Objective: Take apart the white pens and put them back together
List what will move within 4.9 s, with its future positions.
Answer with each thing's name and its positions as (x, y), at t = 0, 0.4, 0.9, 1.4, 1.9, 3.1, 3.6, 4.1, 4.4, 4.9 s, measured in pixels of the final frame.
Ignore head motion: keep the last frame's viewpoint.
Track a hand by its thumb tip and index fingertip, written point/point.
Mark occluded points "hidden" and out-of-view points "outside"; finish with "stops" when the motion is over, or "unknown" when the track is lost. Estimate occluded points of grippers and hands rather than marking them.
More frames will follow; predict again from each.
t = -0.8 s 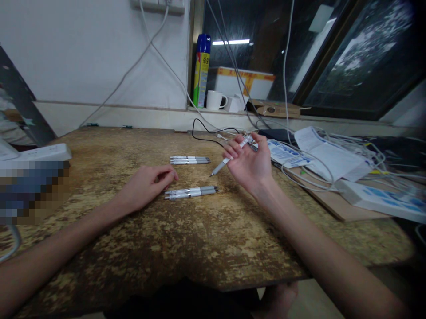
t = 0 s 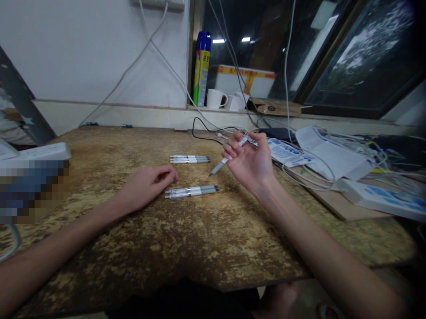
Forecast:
white pen with grey grip: (229, 155) (230, 154) (230, 155) (229, 154) (216, 154) (190, 186) stops
left hand: (176, 175)/(176, 183) (177, 176)/(176, 183) (177, 177)/(176, 185) (178, 177)/(176, 185) (179, 170)/(182, 157) (180, 189)/(179, 187) (180, 197)/(186, 188) (170, 169)/(173, 164) (170, 170)/(173, 164) (169, 164)/(171, 159)
right hand: (250, 125)/(245, 138) (252, 125)/(245, 137) (250, 124)/(246, 136) (250, 125)/(244, 137) (212, 151)/(215, 146) (204, 183)/(203, 185) (202, 184)/(203, 186) (214, 167)/(209, 162) (213, 168)/(208, 163) (214, 164)/(210, 158)

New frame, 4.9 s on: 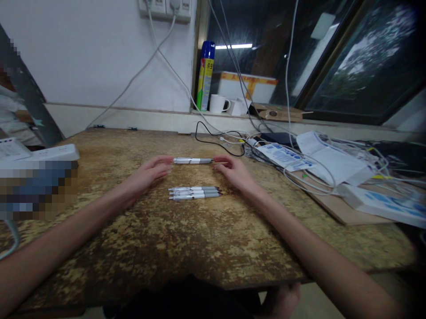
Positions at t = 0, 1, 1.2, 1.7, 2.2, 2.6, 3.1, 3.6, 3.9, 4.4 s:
white pen with grey grip: (192, 162) (189, 166) (185, 176) (186, 175) (187, 176) (187, 177) (185, 178) (188, 171) (187, 167) (190, 172)
left hand: (174, 166)/(176, 161) (179, 172)/(179, 160) (184, 178)/(187, 175) (186, 179)/(188, 177) (185, 175)/(183, 185) (185, 180)/(187, 178) (181, 181)/(186, 181) (189, 173)/(191, 173) (189, 167)/(190, 170) (191, 170)/(189, 180)
right hand: (217, 167)/(213, 161) (206, 164)/(207, 173) (198, 171)/(202, 182) (195, 175)/(195, 184) (194, 174)/(195, 183) (195, 176)/(194, 179) (193, 178)/(193, 181) (193, 172)/(193, 177) (194, 165)/(193, 172) (196, 172)/(194, 173)

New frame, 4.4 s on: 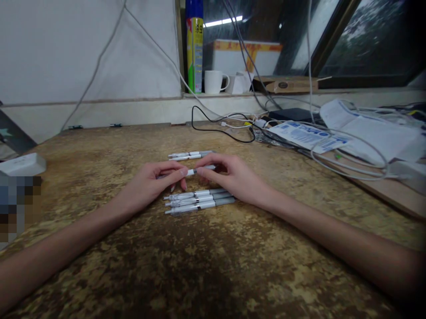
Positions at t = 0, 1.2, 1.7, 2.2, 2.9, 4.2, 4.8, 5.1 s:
white pen with grey grip: (188, 173) (184, 167) (181, 169) (180, 167) (177, 167) (179, 169) (182, 170) (184, 172)
left hand: (189, 170)/(189, 183) (187, 173)/(194, 164) (187, 174)/(194, 166) (187, 172)/(189, 163) (185, 170)/(185, 167) (185, 172)/(187, 168) (187, 175)/(190, 170) (189, 176)/(193, 170)
right hand: (197, 172)/(194, 173) (207, 164)/(204, 161) (224, 149)/(221, 154) (224, 146)/(226, 162) (223, 165)/(224, 171) (228, 155)/(226, 168) (233, 148)/(234, 162) (224, 156)/(225, 165)

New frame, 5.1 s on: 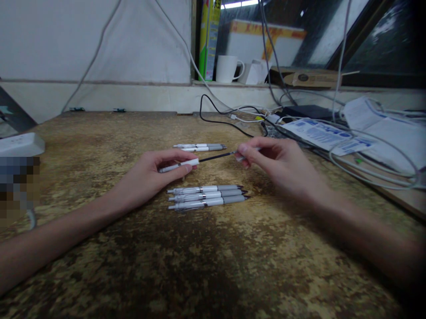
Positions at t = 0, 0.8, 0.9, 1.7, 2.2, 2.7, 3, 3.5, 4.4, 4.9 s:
white pen with grey grip: (190, 163) (192, 164) (192, 164) (192, 163) (197, 166) (200, 171) stops
left hand: (196, 168)/(201, 162) (199, 169)/(201, 163) (198, 168)/(201, 162) (198, 168)/(201, 163) (200, 172)/(204, 166) (202, 177)/(208, 172) stops
right hand: (237, 149)/(236, 160) (236, 150)/(226, 160) (236, 152)/(227, 154) (234, 155)/(226, 153) (223, 168)/(217, 162) (219, 172)/(211, 167) (223, 164)/(214, 167) (226, 164)/(218, 161) (222, 167)/(226, 179) (222, 166)/(234, 189)

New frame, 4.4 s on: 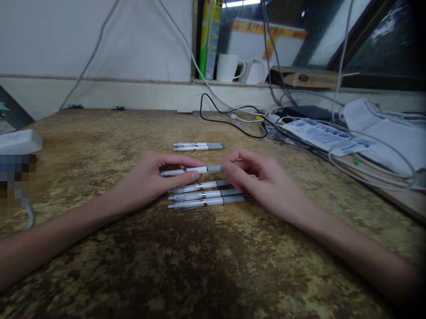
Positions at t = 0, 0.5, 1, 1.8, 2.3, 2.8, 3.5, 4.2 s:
white pen with grey grip: (198, 170) (199, 172) (199, 164) (198, 172) (252, 147) (270, 153) stops
left hand: (201, 176)/(206, 170) (204, 177)/(207, 172) (198, 169)/(199, 168) (204, 182)/(203, 196) (204, 197)/(213, 173) (203, 211)/(215, 189) (204, 186)/(212, 183) (202, 184)/(211, 184)
right hand: (222, 166)/(225, 178) (222, 165)/(233, 188) (228, 156)/(243, 187) (210, 181)/(210, 163) (276, 117)/(252, 129) (308, 104)/(305, 130) (312, 107)/(310, 120) (307, 108)/(312, 114)

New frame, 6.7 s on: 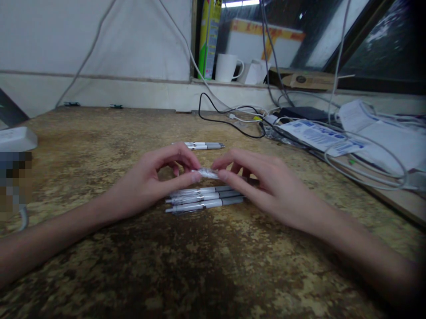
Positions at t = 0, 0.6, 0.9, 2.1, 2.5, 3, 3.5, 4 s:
white pen with grey grip: (206, 174) (204, 175) (203, 181) (203, 186) stops
white pen with grey grip: (198, 147) (198, 147) (198, 147) (198, 147) (198, 147) (198, 147) (190, 150) (191, 156)
left hand: (200, 176)/(198, 173) (191, 173)/(188, 180) (188, 180)/(186, 185) (189, 182)/(186, 186) (178, 168)/(184, 150) (179, 163)/(184, 149) (176, 159)/(174, 158) (186, 165)/(180, 163)
right hand: (222, 176)/(212, 176) (229, 172)/(224, 177) (227, 179)/(224, 182) (226, 176)/(231, 181) (229, 169)/(237, 183) (228, 171)/(231, 178) (228, 169)/(235, 183) (228, 172)/(232, 179)

